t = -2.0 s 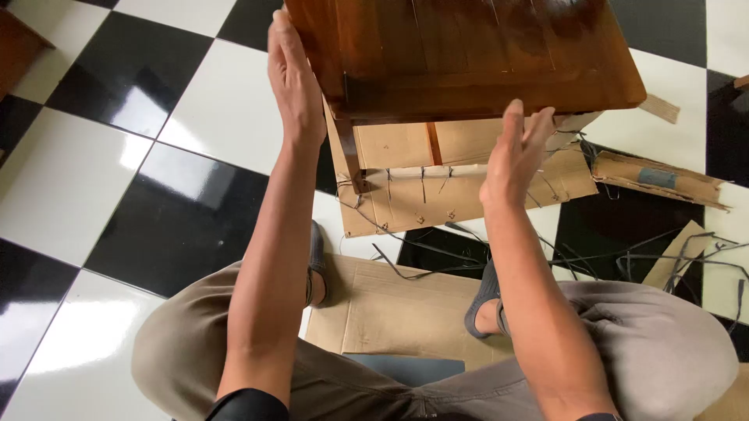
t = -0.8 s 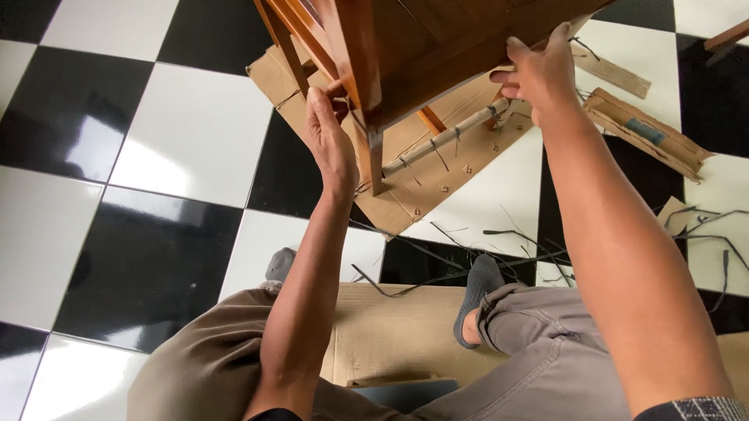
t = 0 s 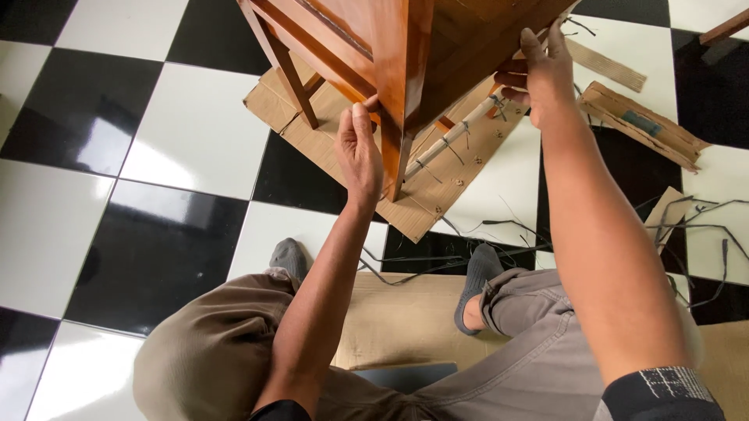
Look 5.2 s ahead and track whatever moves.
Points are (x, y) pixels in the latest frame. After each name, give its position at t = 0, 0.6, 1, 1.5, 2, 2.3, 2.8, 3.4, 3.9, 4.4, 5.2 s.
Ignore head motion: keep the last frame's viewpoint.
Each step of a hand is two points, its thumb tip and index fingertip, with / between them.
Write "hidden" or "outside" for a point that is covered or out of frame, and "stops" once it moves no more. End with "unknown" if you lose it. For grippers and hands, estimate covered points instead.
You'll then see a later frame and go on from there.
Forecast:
wooden chair: (404, 61) (414, 77) stops
narrow rolled cardboard strip: hidden hidden hidden (585, 340) (585, 340) (585, 340) (585, 340) (585, 340) (568, 341) (617, 321) (574, 299)
left hand: (361, 111)/(385, 102) (371, 174)/(381, 173) (416, 239)/(421, 240) (428, 276)/(427, 276) (461, 289)/(458, 291) (469, 294)/(470, 297) (479, 314)/(476, 316) (480, 318)/(478, 319) (479, 319)/(479, 318) (490, 321)/(489, 320) (539, 306)/(538, 293)
right hand: (531, 37)/(544, 22) (470, 183)/(464, 187) (450, 261)/(446, 262) (447, 289)/(446, 284) (457, 304)/(454, 302) (458, 314)/(461, 303) (461, 332)/(472, 318) (562, 366)/(572, 365) (525, 365)/(533, 368) (562, 349)/(569, 351) (560, 324)/(555, 316)

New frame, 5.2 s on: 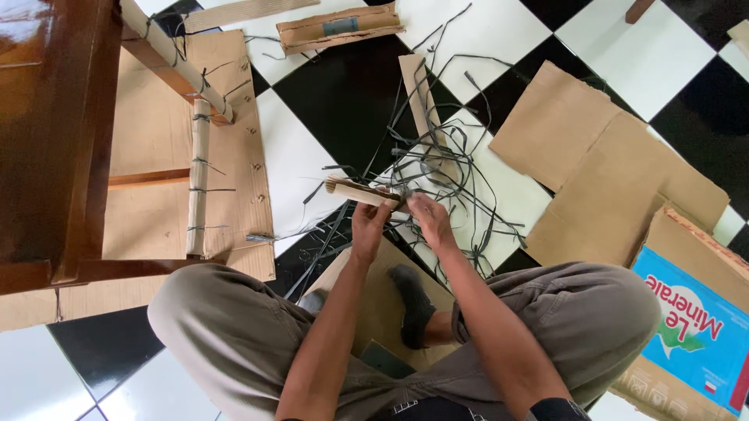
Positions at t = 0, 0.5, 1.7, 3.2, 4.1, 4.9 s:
narrow rolled cardboard strip: (365, 194) (351, 202) (339, 204) (353, 220) (255, 246) (230, 255)
left hand: (390, 203)/(384, 193) (362, 195)/(352, 195) (329, 181)/(339, 190) (367, 191)/(369, 202) (295, 229)/(285, 217) (249, 264)/(230, 242)
right hand: (412, 199)/(412, 193) (452, 182)/(453, 189) (431, 181)/(425, 190) (410, 216)/(419, 213) (295, 188)/(289, 186) (243, 239)/(265, 225)

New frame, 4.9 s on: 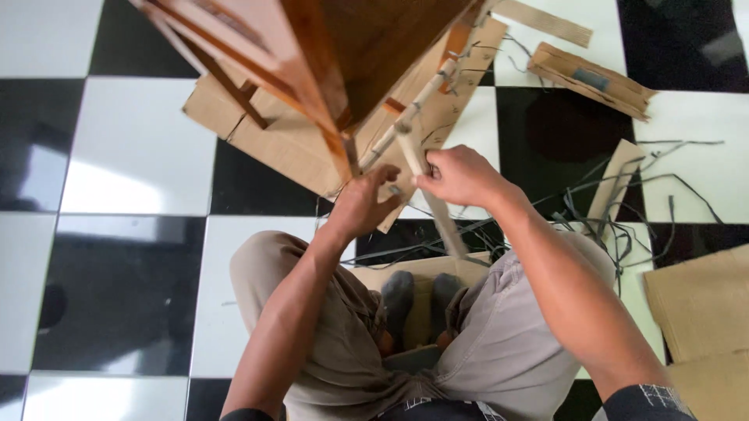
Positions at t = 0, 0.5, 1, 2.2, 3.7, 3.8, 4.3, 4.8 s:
narrow rolled cardboard strip: (431, 191) (526, 222) hidden (553, 269) stops
folded cardboard with gray tape: (590, 80) (590, 80) (590, 80) (590, 80) (577, 132) (592, 133) (608, 168) (585, 210)
left hand: (396, 201)/(396, 173) (485, 227)/(478, 215) (528, 245)/(529, 227) (478, 160)/(477, 142) (459, 170)/(457, 168) (472, 165)/(469, 166) (523, 153)/(527, 152) (499, 170)/(501, 166)
right hand: (415, 181)/(435, 183) (501, 216)/(501, 216) (536, 244)/(534, 255) (563, 168)/(571, 156) (552, 176)/(550, 164) (557, 181)/(556, 168) (536, 216)/(538, 212) (534, 246)/(542, 250)

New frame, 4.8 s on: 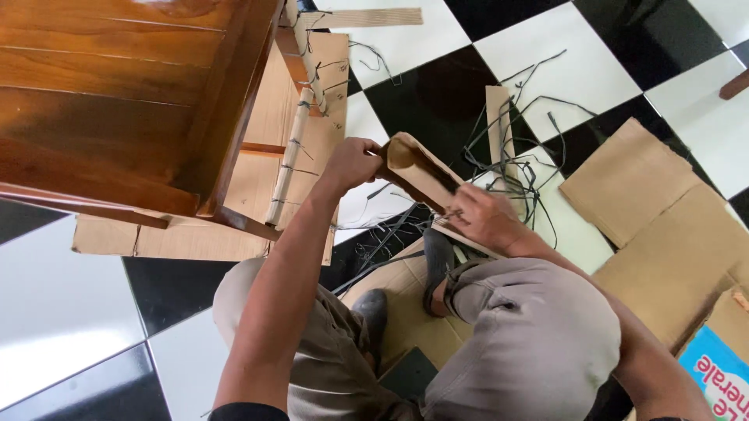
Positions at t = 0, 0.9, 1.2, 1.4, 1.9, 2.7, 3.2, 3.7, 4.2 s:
folded cardboard with gray tape: (427, 178) (419, 261) stops
plain folded cardboard piece: hidden (386, 164) (371, 163) (367, 207) (307, 220) (294, 215) stops
left hand: (381, 163)/(384, 157) (352, 161)/(344, 141) (371, 176)/(362, 165) (371, 195)/(338, 177) (317, 226)/(278, 218) (310, 213)/(252, 208) (314, 214)/(251, 210) (320, 208)/(288, 189) (316, 203)/(291, 192)
right hand: (452, 209)/(459, 209) (460, 201)/(454, 188) (392, 199)/(385, 179) (391, 199)/(376, 194) (328, 213)/(316, 197) (299, 217)/(310, 197) (298, 219)/(312, 203) (299, 219)/(312, 204) (311, 198)/(332, 195)

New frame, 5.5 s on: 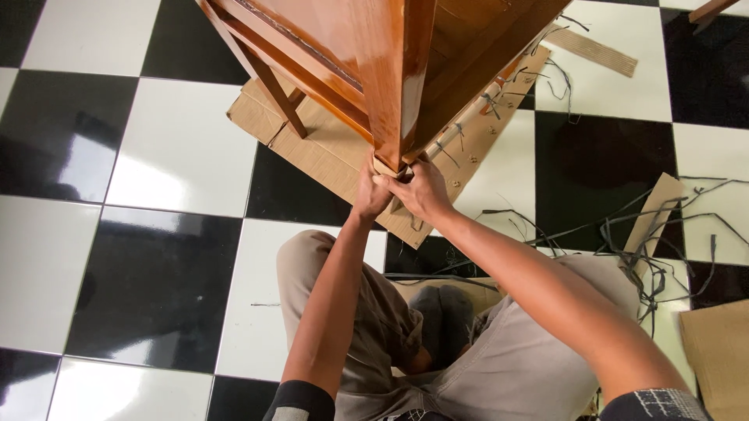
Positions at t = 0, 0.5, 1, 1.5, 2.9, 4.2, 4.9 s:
short black plastic string: (417, 221) (343, 138) (342, 165) (346, 195) (375, 195) (393, 198) (384, 196)
left hand: (400, 182)/(385, 145) (404, 187)/(377, 140) (364, 155)/(368, 158) (370, 178)/(375, 176) (393, 185)/(393, 186) (398, 197)/(395, 198) (394, 206)/(381, 199)
right hand: (370, 173)/(395, 169) (364, 173)/(385, 169) (372, 176)/(388, 171) (373, 177)/(389, 165) (402, 182)/(403, 160) (412, 196)/(405, 190) (390, 195)/(389, 191)

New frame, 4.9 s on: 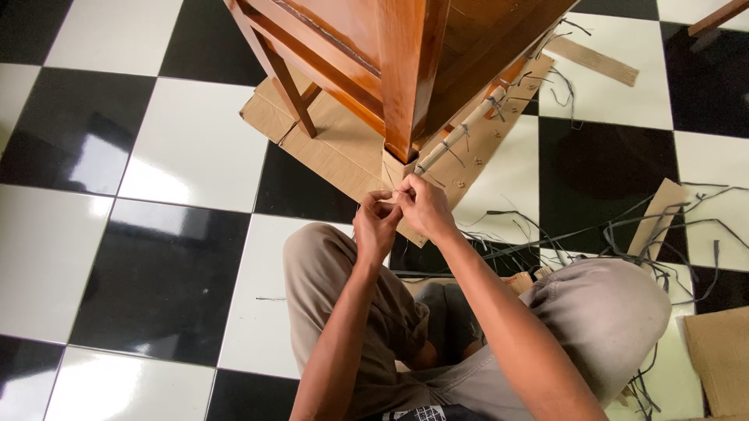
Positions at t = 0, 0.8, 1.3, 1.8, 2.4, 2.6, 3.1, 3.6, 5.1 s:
short black plastic string: (393, 196) (398, 191) (403, 183) (401, 177) (403, 191) (399, 189) (403, 169) stops
left hand: (402, 205)/(390, 198) (393, 186)/(393, 188) (392, 178)/(407, 182) (390, 171)/(412, 183) (397, 198)/(398, 203) (386, 188)/(388, 198) (369, 159)/(376, 169) (367, 165)/(372, 172) (394, 177)/(401, 166)
right hand: (398, 196)/(398, 193) (405, 197)/(399, 195) (407, 190)/(406, 193) (412, 192)/(411, 196) (409, 191)/(411, 198) (408, 192)/(411, 191) (421, 177)/(421, 177) (416, 170)/(420, 169) (409, 177)/(409, 177)

